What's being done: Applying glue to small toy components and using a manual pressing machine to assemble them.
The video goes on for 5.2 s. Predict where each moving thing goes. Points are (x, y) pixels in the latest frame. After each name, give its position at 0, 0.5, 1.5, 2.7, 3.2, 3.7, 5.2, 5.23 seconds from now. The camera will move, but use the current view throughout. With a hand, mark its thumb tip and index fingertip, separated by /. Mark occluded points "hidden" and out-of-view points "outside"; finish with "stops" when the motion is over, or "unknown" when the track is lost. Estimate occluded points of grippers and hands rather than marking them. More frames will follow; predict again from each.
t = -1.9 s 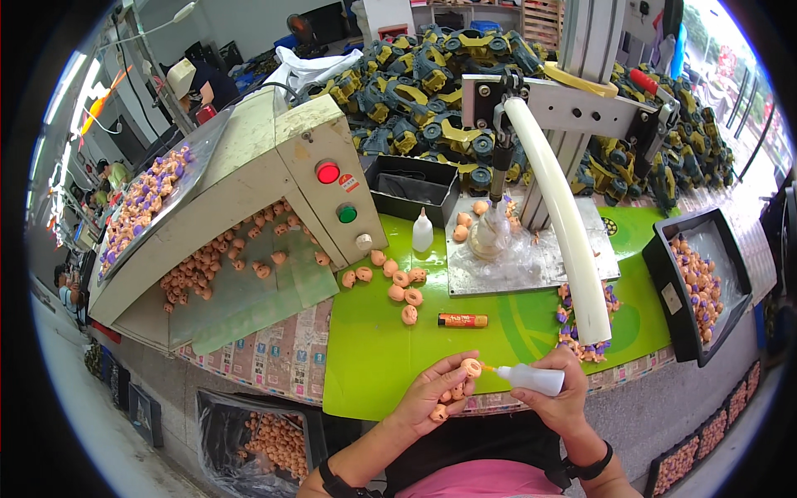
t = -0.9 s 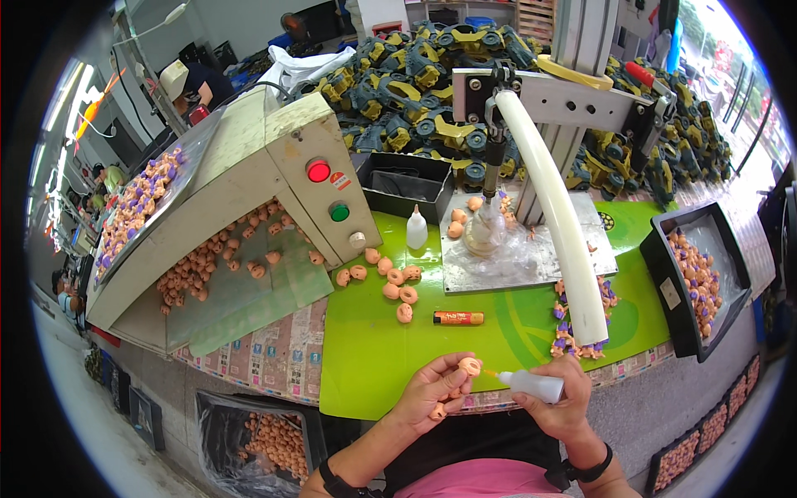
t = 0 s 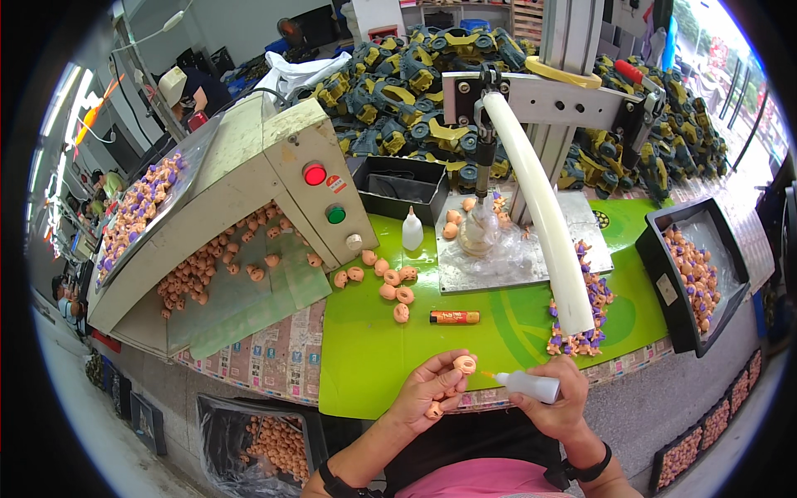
white glue bottle with yellow nozzle: (529, 386) (483, 341) stops
long white press lever: (543, 197) (543, 197) (543, 197) (543, 197) (543, 197) (584, 40) (439, 44) (439, 44)
handful of peach doll heads: (438, 403) (427, 391) (449, 410) (466, 396) (462, 398) (434, 408) (396, 314) (398, 310)
peach doll head: (464, 365) (436, 358) (467, 385) (493, 386) (495, 386) (455, 378) (418, 281) (422, 276)
purple and peach doll body: hidden hidden hidden (510, 384) (510, 385) (463, 362) (411, 266) (413, 260)
left hand: (454, 371)/(465, 354) (423, 361)/(435, 347) (452, 383)/(472, 381) (491, 396)/(492, 380) (487, 390)/(488, 386) (440, 374)/(456, 370) (411, 285)/(416, 283) (419, 276)/(424, 275)
right hand: (511, 396)/(533, 375) (477, 356)/(491, 331) (552, 284)/(555, 277) (516, 386)/(515, 370) (513, 384)/(509, 370) (517, 161)/(502, 108) (694, 310)/(697, 306) (694, 306)/(697, 301)

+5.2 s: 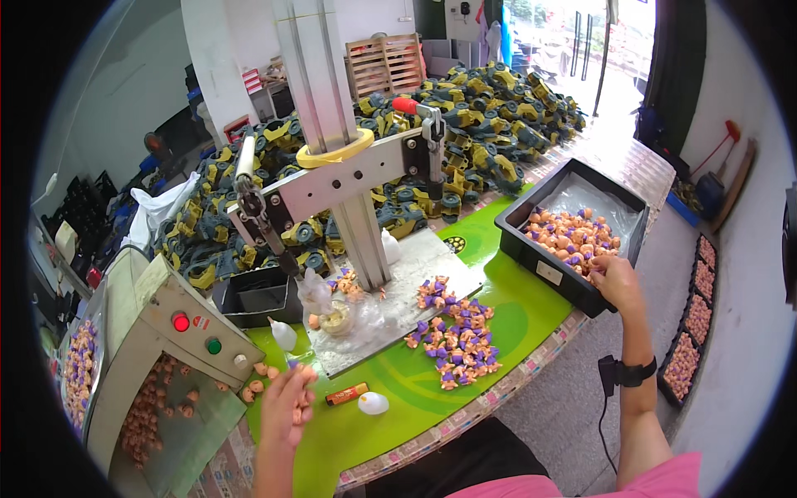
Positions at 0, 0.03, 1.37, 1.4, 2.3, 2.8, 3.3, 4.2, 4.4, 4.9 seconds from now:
white glue bottle with yellow nozzle: (372, 403) (372, 403) (372, 403) (372, 403) (369, 402) (397, 394) (397, 397) (445, 435) stops
long white press lever: (247, 159) (247, 159) (233, 299) (239, 305) (308, 309) stops
handful of peach doll heads: (300, 408) (301, 404) hidden hidden (361, 475) (407, 481) (417, 497) (381, 474) stops
peach doll head: hidden hidden hidden hidden hidden (411, 463) (419, 474) (386, 443) stops
left hand: (299, 380)/(306, 376) (303, 371)/(309, 367) (347, 310)/(338, 303) (349, 306)/(341, 298) (346, 466)/(361, 454) (397, 467)/(408, 446) (400, 478)/(410, 462) (381, 452)/(379, 434) stops
right hand: (595, 271)/(597, 266) (592, 269)/(594, 263) (201, 328)/(185, 299) (215, 391)/(206, 380) (372, 415)/(368, 387) (392, 406)/(390, 382) (393, 412)/(389, 388) (436, 455)/(441, 428) stops

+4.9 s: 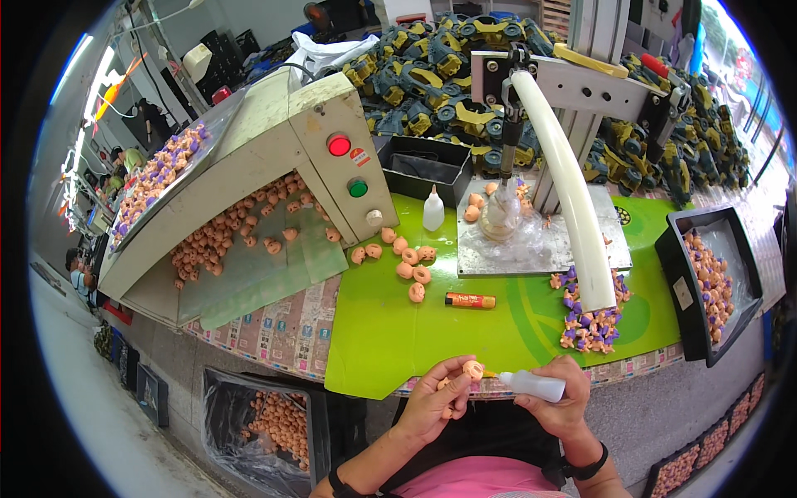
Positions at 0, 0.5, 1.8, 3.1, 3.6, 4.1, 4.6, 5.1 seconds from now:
white glue bottle with yellow nozzle: (534, 385) (531, 385) (497, 326) stops
long white press lever: (572, 183) (572, 183) (572, 183) (572, 183) (572, 183) (572, 183) outside (499, 22)
handful of peach doll heads: (446, 398) (446, 398) (433, 399) (463, 404) (465, 395) (465, 395) (436, 407) (395, 397)
peach doll head: (473, 370) (474, 370) (459, 372) (492, 377) (496, 382) (497, 387) (459, 375) (414, 365)
purple and peach doll body: hidden hidden hidden (515, 376) (512, 384) (513, 384) (465, 360) (412, 350)
left hand: (465, 376)/(472, 358) (464, 377)/(472, 359) (451, 384)/(452, 359) (482, 385)/(490, 365) (491, 389)/(496, 371) (489, 388)/(495, 382) (452, 376)/(461, 369) (405, 365)/(418, 358)
right hand: (511, 401)/(536, 375) (510, 401)/(533, 375) (502, 345)/(513, 321) (515, 383)/(516, 366) (514, 389)/(519, 374) (512, 387)/(512, 372) (532, 71)/(525, 26) (525, 237)/(520, 225)

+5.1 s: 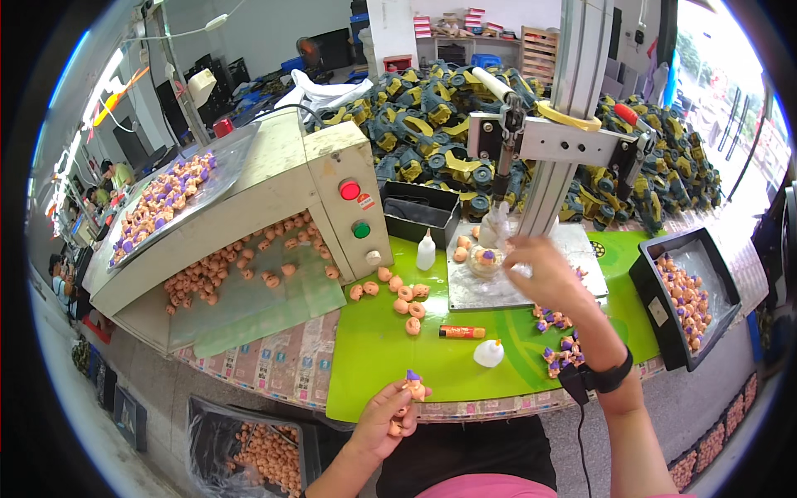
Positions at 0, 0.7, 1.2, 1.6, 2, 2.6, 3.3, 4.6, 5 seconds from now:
white glue bottle with yellow nozzle: (488, 354) (488, 354) (488, 354) (488, 354) (488, 354) (488, 354) (488, 354) (522, 390) (519, 389)
long white press lever: (493, 85) (493, 85) (493, 85) (493, 85) (535, 30) (574, 94) (550, 225) stops
handful of peach doll heads: (397, 421) (408, 327) hidden hidden hidden hidden (415, 392) (440, 420) (441, 421)
purple and peach doll body: (491, 255) (695, 289) hidden hidden hidden hidden hidden hidden hidden
peach doll head: (415, 391) (444, 302) (489, 259) (493, 259) hidden hidden hidden hidden hidden
purple and peach doll body: (412, 377) (439, 289) (484, 254) (487, 254) hidden hidden hidden hidden hidden
peach doll head: hidden hidden hidden hidden hidden hidden (428, 366) (462, 385) (461, 386)
left hand: (406, 391)/(417, 385) (436, 302)/(442, 303) (483, 261)/(475, 251) (483, 264)/(474, 254) (485, 263)/(483, 256) (484, 266)/(478, 252) (423, 372)/(433, 349) (446, 385)/(465, 377) (446, 386)/(465, 379)
right hand: (511, 273)/(507, 263) (690, 298)/(699, 288) (609, 305)/(615, 272) (500, 142)/(521, 89) (532, 46)/(527, 27) (527, 59)/(520, 49) (489, 364)/(509, 328) (504, 406)/(520, 382) (502, 404)/(517, 382)

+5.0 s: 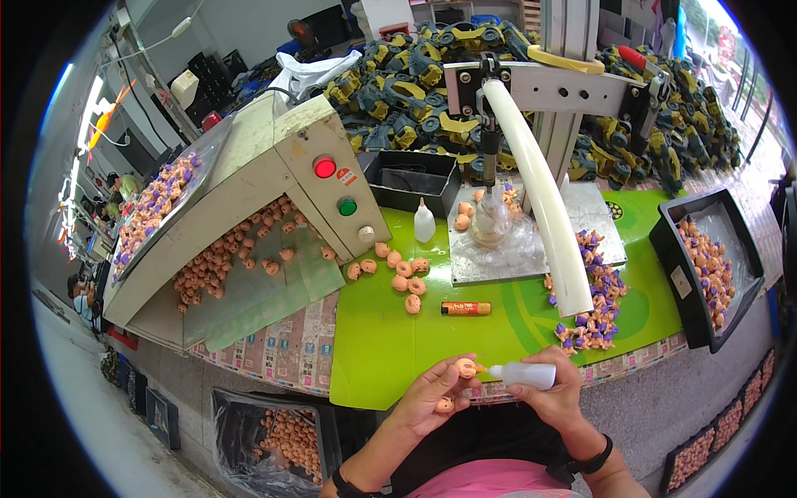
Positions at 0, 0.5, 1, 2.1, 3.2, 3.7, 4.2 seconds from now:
white glue bottle with yellow nozzle: (524, 375) (534, 377) (492, 338) stops
long white press lever: (545, 189) (545, 189) (545, 189) (545, 189) (539, 3) (471, 29) (471, 29)
handful of peach doll heads: (445, 406) (442, 405) (435, 410) (470, 419) (436, 415) (401, 417) (383, 398)
purple and peach doll body: hidden hidden hidden hidden hidden (501, 224) (578, 210)
peach doll head: (466, 367) (464, 366) (456, 370) (496, 383) (456, 377) (417, 380) (396, 363)
purple and peach doll body: hidden hidden hidden (514, 380) (463, 363) (414, 366) (390, 347)
left hand: (449, 369)/(470, 359) (450, 369)/(466, 358) (443, 377)/(454, 357) (484, 390)/(499, 373) (443, 376)/(454, 373) (408, 382)/(414, 371) (387, 357)/(401, 351)
right hand: (508, 389)/(524, 365) (515, 389)/(533, 367) (487, 350)/(496, 324) (514, 387)/(518, 370) (505, 122)/(488, 61) (509, 233)/(513, 228) (586, 240)/(574, 221)

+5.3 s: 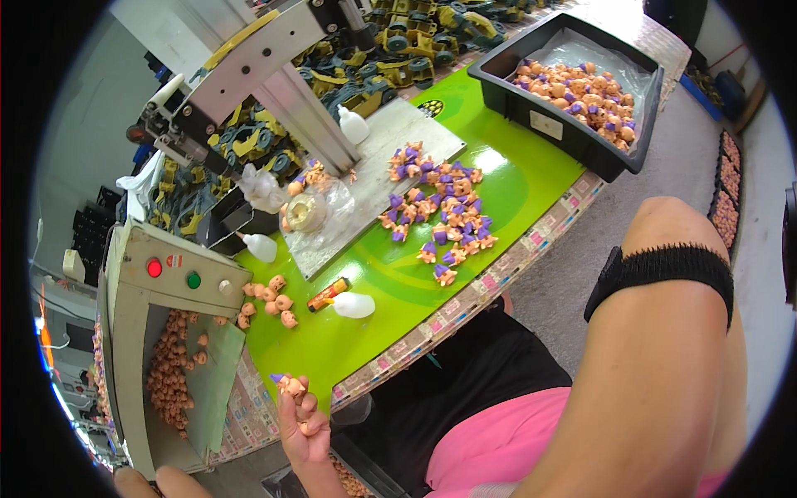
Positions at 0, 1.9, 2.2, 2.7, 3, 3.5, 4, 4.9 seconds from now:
long white press lever: (167, 95) (167, 95) (167, 95) (108, 65) (170, 196) (182, 213) stops
handful of peach doll heads: (306, 427) (286, 224) (289, 224) (294, 225) hidden hidden hidden hidden
peach doll head: (295, 387) (303, 211) (310, 208) hidden hidden hidden hidden hidden
purple and peach doll body: (280, 380) (294, 210) (301, 207) hidden hidden hidden hidden hidden
left hand: (278, 395)/(281, 376) (304, 212)/(296, 210) (309, 213)/(300, 213) (313, 215)/(303, 209) (316, 227)/(297, 220) outside unknown
right hand: outside (450, 308)/(428, 296) (223, 150)/(206, 127) (127, 127)/(132, 76) (171, 276)/(154, 261) (377, 317)/(346, 260) (440, 331)/(425, 282) (408, 348)/(387, 327)

